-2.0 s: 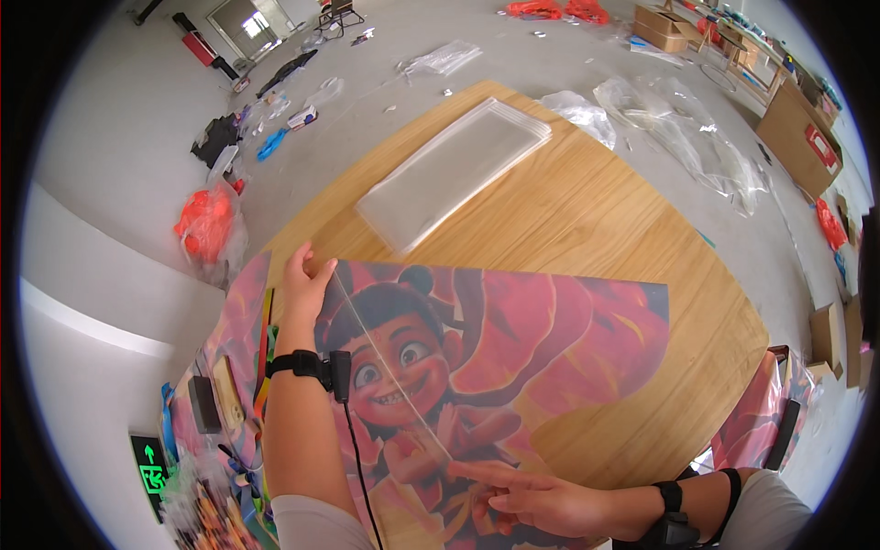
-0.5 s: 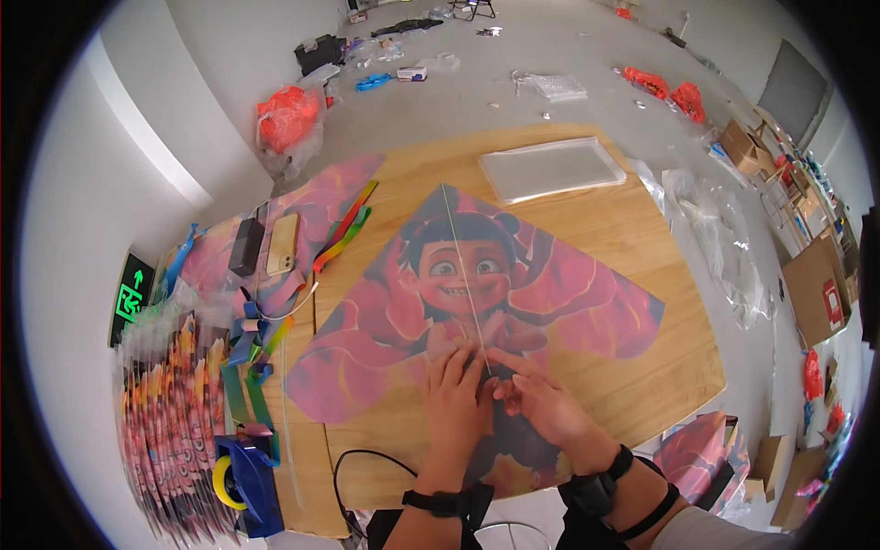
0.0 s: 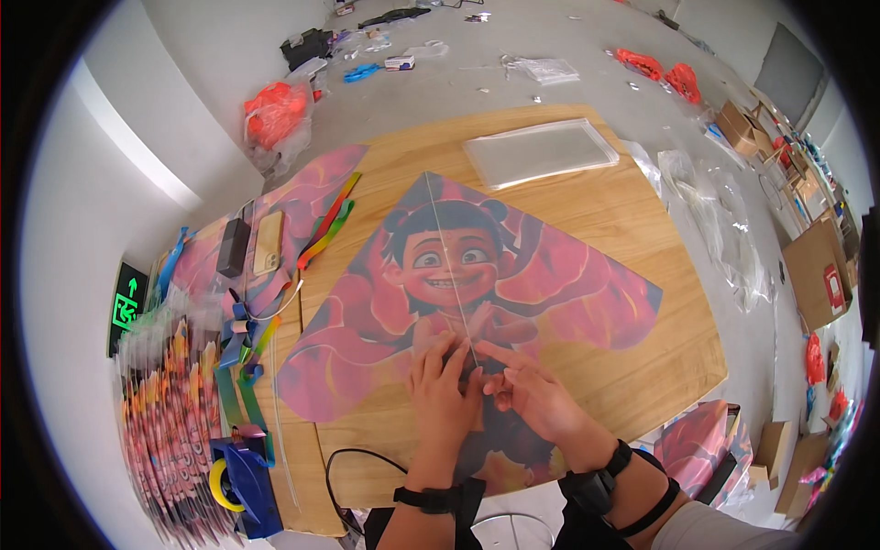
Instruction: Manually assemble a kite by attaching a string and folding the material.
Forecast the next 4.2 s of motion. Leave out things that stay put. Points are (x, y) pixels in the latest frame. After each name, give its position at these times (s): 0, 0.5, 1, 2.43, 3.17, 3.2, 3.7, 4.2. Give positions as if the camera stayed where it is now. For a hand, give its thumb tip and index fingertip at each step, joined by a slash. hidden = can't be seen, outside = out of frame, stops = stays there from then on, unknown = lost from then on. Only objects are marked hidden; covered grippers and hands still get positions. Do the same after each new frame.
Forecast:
right hand: (511, 372)/(486, 348) (501, 374)/(476, 352) (489, 379)/(472, 356) (487, 373)/(470, 354) stops

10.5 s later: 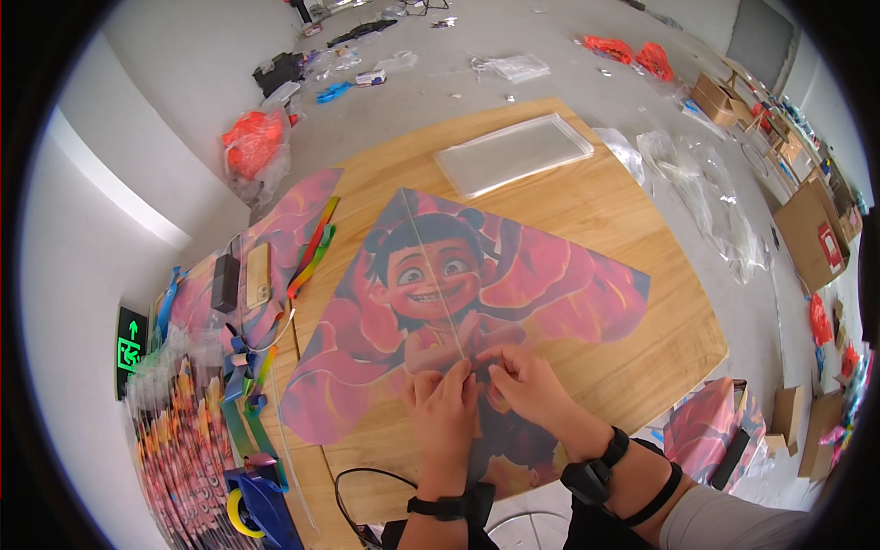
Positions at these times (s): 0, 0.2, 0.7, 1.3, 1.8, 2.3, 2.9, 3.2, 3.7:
thin white kite rod: (439, 285) (435, 286) (438, 276) (450, 271) (451, 271) (445, 270) (440, 274) (441, 277) (444, 291)
left hand: (472, 381)/(465, 360) (479, 382)/(465, 358) (499, 383)/(472, 350) (511, 386)/(480, 354) (507, 388)/(478, 357) (506, 386)/(479, 354) (491, 387)/(481, 360) (488, 392)/(482, 371) (486, 401)/(480, 373)
right hand: (495, 368)/(482, 362) (495, 372)/(485, 366) (520, 355)/(510, 342) (443, 219)/(424, 203) (427, 216)/(418, 198) (434, 258)/(432, 231) (448, 307)/(448, 269) (464, 340)/(461, 301) (504, 398)/(488, 367)

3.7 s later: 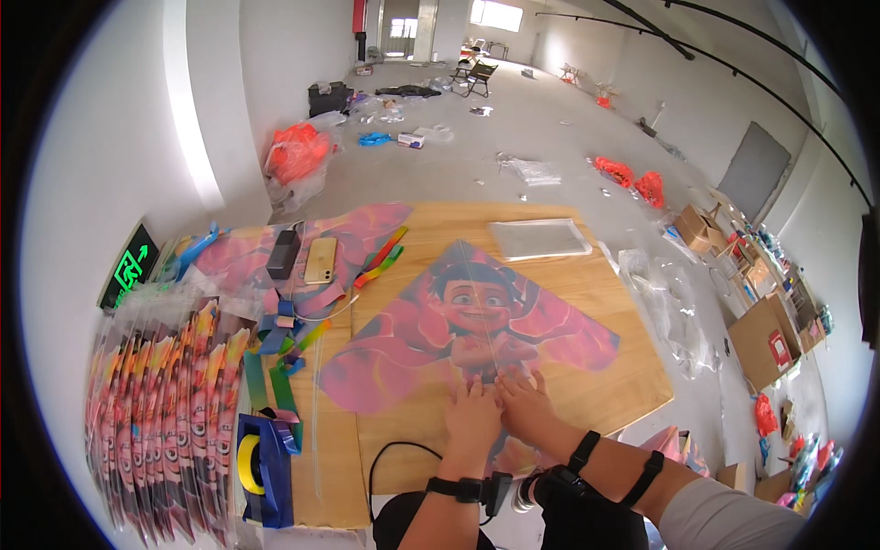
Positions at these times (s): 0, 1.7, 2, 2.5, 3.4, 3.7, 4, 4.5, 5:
piece of clear tape: hidden hidden (246, 497) (246, 483) (553, 546) (517, 546) (535, 542) (536, 456) (498, 400)
left hand: (492, 410)/(490, 388) (225, 459)/(238, 467) (248, 500)/(254, 506) (252, 491)/(242, 487) outside outside/(506, 526) (532, 533)/(527, 524) (525, 457)/(517, 449) (496, 400)/(490, 389)
right hand: (507, 409)/(499, 382) (586, 502)/(578, 493) (586, 496)/(578, 488) (590, 496)/(582, 484) outside/(545, 545) outside outside (555, 475)/(541, 443) (499, 417)/(494, 418)

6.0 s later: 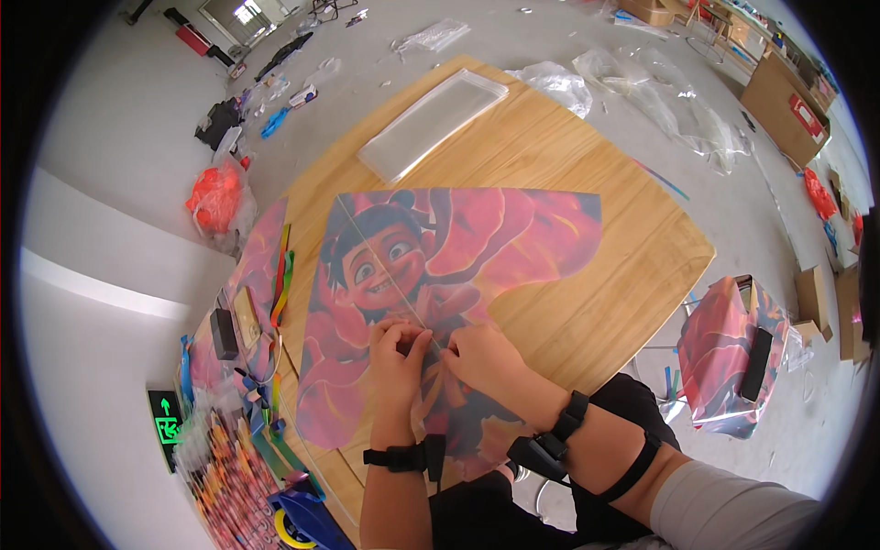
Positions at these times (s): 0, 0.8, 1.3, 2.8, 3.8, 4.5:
left hand: (426, 336)/(419, 335) (426, 332)/(417, 335) (425, 332)/(406, 324) (444, 359)/(424, 343) (446, 356)/(431, 353) (434, 360)/(427, 360)
right hand: (444, 348)/(456, 356) (440, 353)/(455, 352) (443, 355)/(456, 353) (464, 327)/(454, 320) (456, 338)/(448, 327) (459, 342)/(448, 333)

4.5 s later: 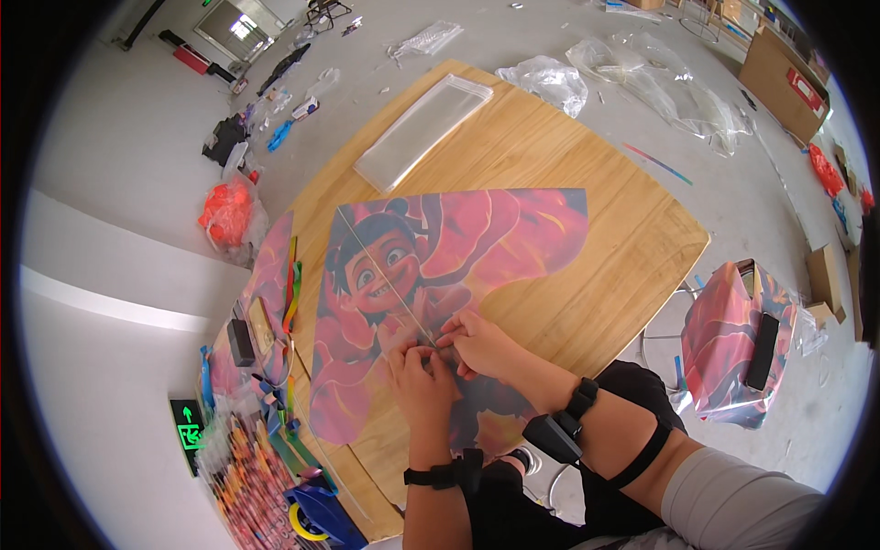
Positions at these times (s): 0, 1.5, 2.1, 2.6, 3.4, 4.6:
left hand: (434, 357)/(428, 358) (446, 353)/(438, 351) (438, 348)/(433, 345) (425, 341)/(423, 338) (438, 356)/(428, 333) (449, 385)/(445, 351)
right hand: (456, 340)/(447, 331) (464, 350)/(447, 321) (481, 365)/(456, 348) (493, 377)/(463, 356) (480, 393)/(461, 376) (474, 368)/(478, 368)

